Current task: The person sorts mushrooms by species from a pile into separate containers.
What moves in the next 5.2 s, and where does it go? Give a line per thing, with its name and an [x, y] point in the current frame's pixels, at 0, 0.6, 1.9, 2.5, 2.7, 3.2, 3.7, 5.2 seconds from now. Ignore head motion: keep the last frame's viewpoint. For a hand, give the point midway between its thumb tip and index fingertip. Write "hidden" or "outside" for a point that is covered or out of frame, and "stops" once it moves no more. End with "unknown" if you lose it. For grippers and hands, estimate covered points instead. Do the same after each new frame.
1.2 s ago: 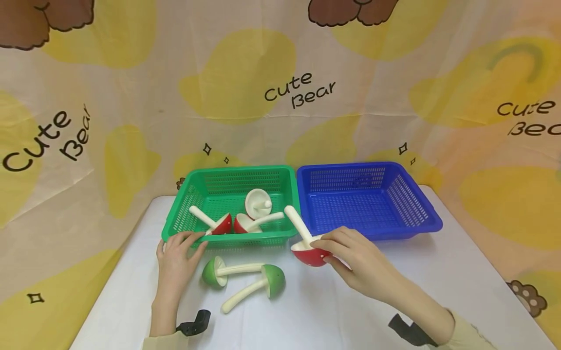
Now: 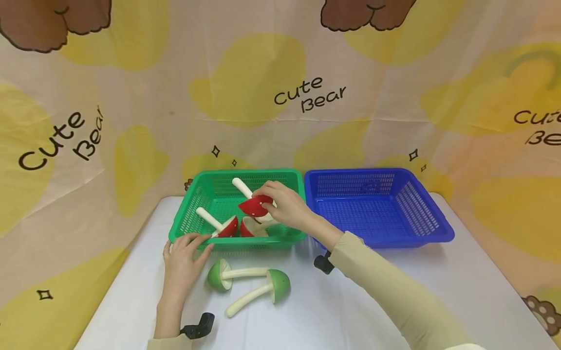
red-capped toy mushroom with white dots: [252, 202] [235, 201] [238, 207] stops
left hand: [208, 242] [207, 243] [208, 242] [207, 243] [207, 243] [210, 242] [233, 249] [287, 291]
right hand: [255, 202] [237, 199] [235, 202] [258, 201] [268, 201] [295, 204] [325, 216] [405, 239]

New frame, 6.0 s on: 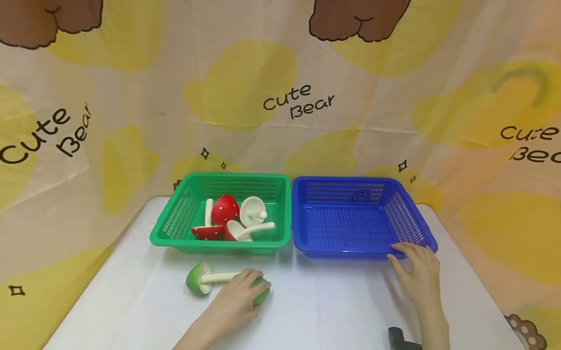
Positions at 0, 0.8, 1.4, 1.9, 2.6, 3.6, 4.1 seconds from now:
green-capped toy mushroom: [246, 295] [271, 276] [299, 257] [323, 242] [336, 225] [341, 236] [346, 238]
left hand: [262, 297] [289, 277] [320, 257] [341, 244] [354, 230] [355, 240] [347, 241]

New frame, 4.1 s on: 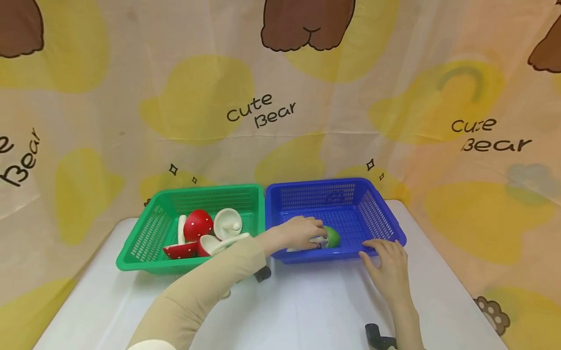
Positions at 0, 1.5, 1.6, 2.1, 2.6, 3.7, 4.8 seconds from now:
green-capped toy mushroom: [226, 294] [226, 294] [226, 294] [226, 294] [226, 294] [194, 296] [257, 263]
left hand: [320, 243] [275, 269] [268, 272] [228, 292] [210, 295] [215, 296] [277, 262]

